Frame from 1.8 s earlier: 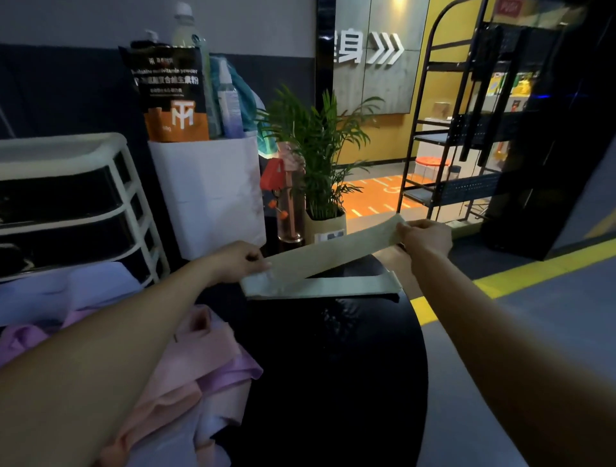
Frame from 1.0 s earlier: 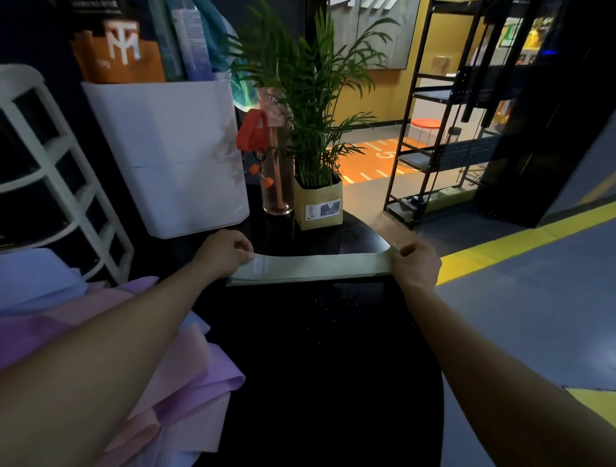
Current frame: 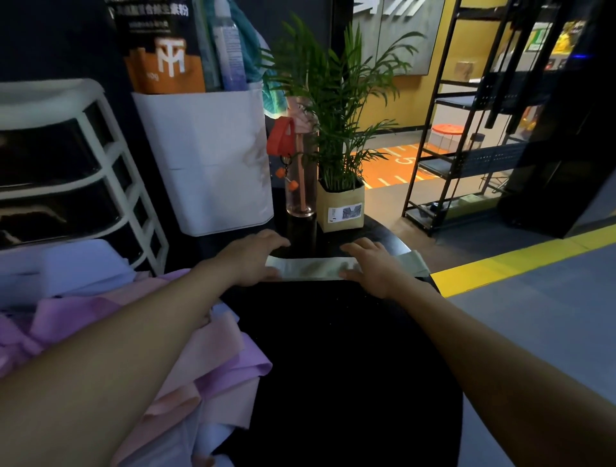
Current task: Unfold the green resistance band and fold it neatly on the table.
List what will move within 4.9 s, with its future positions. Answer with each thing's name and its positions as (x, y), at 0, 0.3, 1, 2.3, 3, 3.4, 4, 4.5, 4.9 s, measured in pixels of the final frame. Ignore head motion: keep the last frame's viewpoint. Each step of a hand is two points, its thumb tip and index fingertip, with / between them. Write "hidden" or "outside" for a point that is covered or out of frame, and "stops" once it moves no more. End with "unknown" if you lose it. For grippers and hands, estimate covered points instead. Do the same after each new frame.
green resistance band: (335, 269) (320, 292) stops
left hand: (283, 273)/(290, 241) (252, 252)/(259, 228) outside outside outside (58, 297)/(80, 289) (169, 282)/(165, 265) (199, 81)/(208, 98) (222, 45)/(238, 42)
right hand: (339, 271)/(339, 242) (289, 257)/(291, 224) outside (21, 327)/(28, 318) (74, 284)/(96, 292) (146, 307)/(156, 255) (200, 155)/(216, 164) (231, 82)/(239, 124) (239, 68)/(272, 111)

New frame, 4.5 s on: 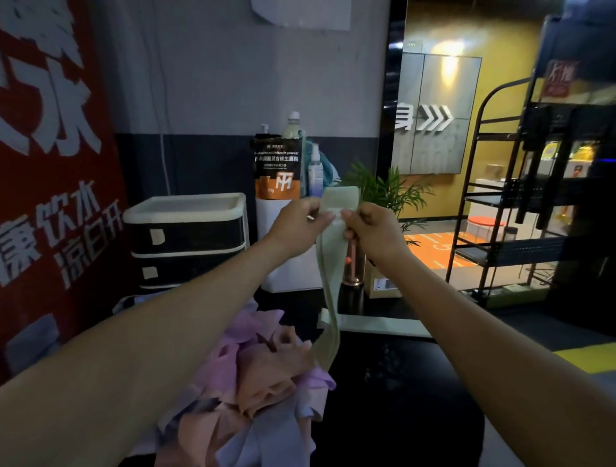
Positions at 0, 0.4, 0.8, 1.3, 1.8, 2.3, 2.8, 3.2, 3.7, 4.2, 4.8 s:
green resistance band: (332, 270) (346, 251) (354, 273) (359, 284) (367, 299) (387, 310) (386, 319) (383, 318) (377, 321) stops
left hand: (332, 209)/(331, 214) (344, 197)/(349, 194) (330, 195)/(331, 192) (306, 228)/(306, 226) (307, 265)/(303, 264) (323, 299)/(326, 301) (324, 313)/(320, 308) (337, 332)/(331, 304) (335, 305)/(333, 282) (238, 295)/(239, 280) (82, 379)/(86, 361)
right hand: (345, 209)/(344, 225) (348, 204)/(359, 221) (349, 269)/(354, 265) (380, 308)/(389, 308) (421, 316)/(417, 318) (442, 308)/(445, 308) (445, 320)/(445, 312) (386, 332)/(386, 306) (370, 315)/(372, 293) (261, 301)/(262, 281) (130, 352)/(125, 333)

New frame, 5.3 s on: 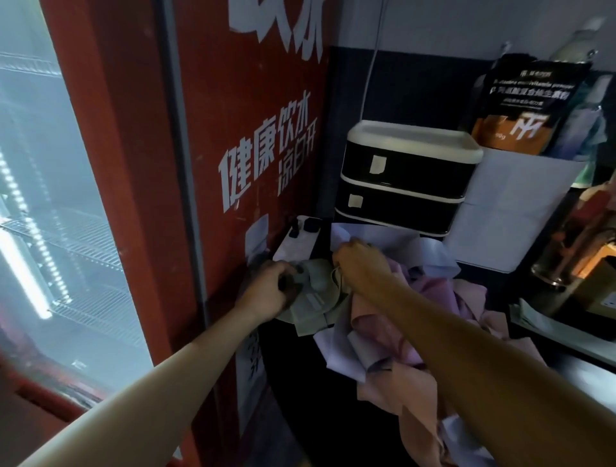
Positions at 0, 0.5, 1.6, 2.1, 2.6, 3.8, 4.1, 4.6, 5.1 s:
green resistance band: (316, 289) (377, 225) (491, 267) (553, 308) (555, 323) (569, 349) (563, 350) (555, 348) (547, 345)
left hand: (303, 289)/(300, 276) (359, 253)/(355, 241) (581, 249)/(596, 252) (606, 295)/outside (588, 326)/(594, 320) (542, 303)/(535, 289) (529, 308)/(528, 295) (527, 338)/(527, 300) (521, 335)/(525, 298)
right hand: (344, 257)/(339, 257) (413, 190)/(406, 196) outside outside outside outside outside outside (610, 368)/(605, 327)

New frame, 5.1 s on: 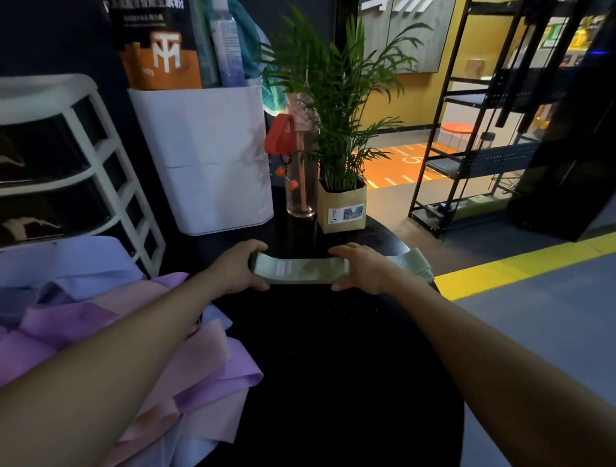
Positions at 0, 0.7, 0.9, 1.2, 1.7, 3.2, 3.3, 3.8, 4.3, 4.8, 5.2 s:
green resistance band: (322, 271) outside stops
green resistance band: hidden hidden hidden hidden outside outside outside (101, 248) (139, 274) (220, 247) (230, 231)
left hand: (266, 289)/(266, 246) (132, 259)/(135, 232) (2, 309)/(6, 276) outside outside outside outside (54, 96)/(27, 56) (142, 102)/(133, 99) (197, 79)/(206, 60) (138, 133)/(133, 129)
right hand: (330, 286)/(327, 246) (179, 274)/(189, 241) (74, 304)/(89, 270) outside outside outside (15, 110)/(10, 108) (158, 94)/(169, 118) (206, 104)/(226, 153) (245, 225)/(258, 201) (299, 228)/(316, 246)

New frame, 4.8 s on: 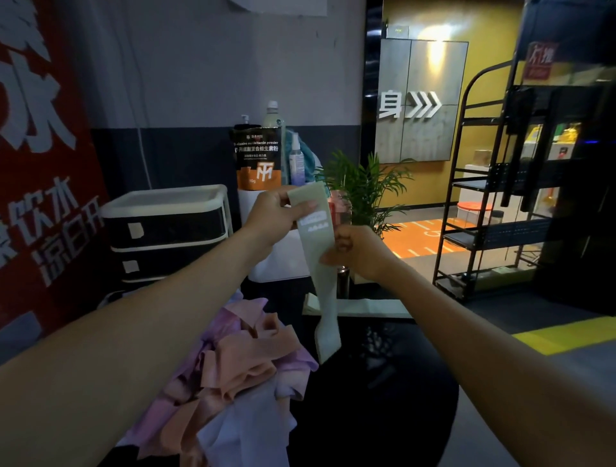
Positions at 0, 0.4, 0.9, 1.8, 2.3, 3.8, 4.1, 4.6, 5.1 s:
green resistance band: (321, 265) (321, 258) (336, 288) (359, 314) (362, 316) (387, 307) stops
left hand: (313, 203)/(314, 195) (278, 221)/(276, 219) (292, 254)/(288, 253) (309, 296)/(310, 291) (313, 302)/(306, 295) (277, 282)/(277, 269) (201, 302)/(202, 288) (72, 380)/(75, 364) (61, 417)/(49, 400)
right hand: (323, 262)/(327, 252) (347, 267)/(357, 275) (388, 320)/(389, 316) (427, 293)/(427, 296) (434, 298)/(432, 297) (305, 291)/(309, 273) (237, 302)/(240, 288) (119, 353)/(127, 342) (110, 369)/(114, 362)

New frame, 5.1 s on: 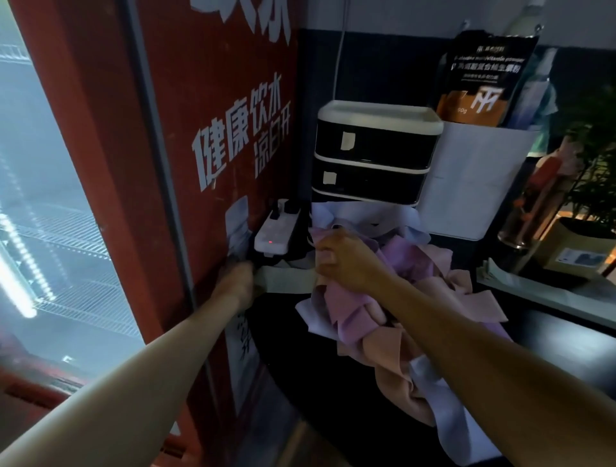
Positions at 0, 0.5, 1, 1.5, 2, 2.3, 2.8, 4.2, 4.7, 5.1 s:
green resistance band: (284, 280) (310, 237) (371, 220) (443, 206) (541, 166) (559, 164) (561, 132) (561, 233) (591, 285) (601, 271)
purple resistance band: (348, 306) (367, 309) (536, 279) (536, 279) outside outside outside outside outside outside
left hand: (260, 288)/(250, 271) (303, 232)/(298, 236) (399, 191)/(388, 193) (491, 176)/(480, 179) (559, 167)/(545, 156) (539, 167)/(537, 160) (508, 133)/(507, 142) (517, 203)/(485, 218) (547, 290)/(536, 282) (525, 312)/(543, 319)
right hand: (316, 266)/(320, 262) (330, 255)/(334, 247) (400, 227)/(403, 222) (467, 200)/(467, 204) (568, 180)/(555, 177) (599, 177)/(583, 172) (613, 152)/(600, 147) outside/(615, 247) (574, 250)/(581, 246) (615, 230)/outside

